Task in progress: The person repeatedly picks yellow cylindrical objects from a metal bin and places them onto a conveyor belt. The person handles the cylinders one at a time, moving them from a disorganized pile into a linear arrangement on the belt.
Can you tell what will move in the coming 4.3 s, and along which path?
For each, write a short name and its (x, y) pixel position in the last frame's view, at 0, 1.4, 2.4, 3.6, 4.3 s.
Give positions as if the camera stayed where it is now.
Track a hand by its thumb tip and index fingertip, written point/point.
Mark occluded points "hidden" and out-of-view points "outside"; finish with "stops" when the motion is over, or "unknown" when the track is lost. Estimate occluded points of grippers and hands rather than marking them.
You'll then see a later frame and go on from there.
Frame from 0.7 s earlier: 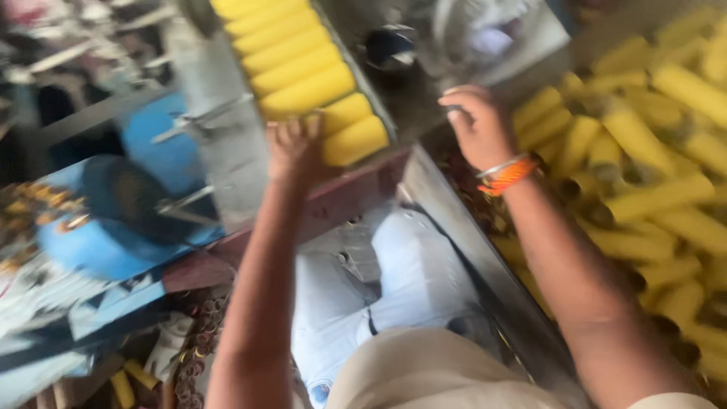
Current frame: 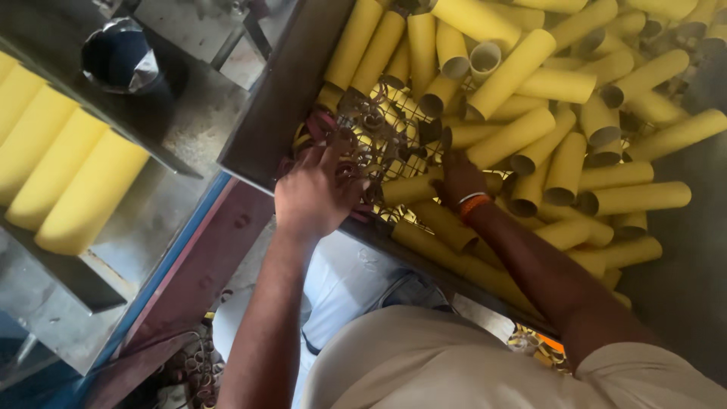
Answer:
pair of yellow tubes: (423, 185) (274, 111) (84, 188) stops
pair of yellow tubes: hidden hidden hidden (412, 150) (138, 179)
left hand: (364, 184)/(341, 136) (265, 236)/(151, 186) (360, 194)/(326, 135) (366, 192)/(346, 156) (208, 224)/(59, 182)
right hand: (430, 184)/(440, 159) (325, 76)/(309, 25) (490, 164)/(496, 153) (470, 122)/(464, 112) (174, 116)/(146, 101)

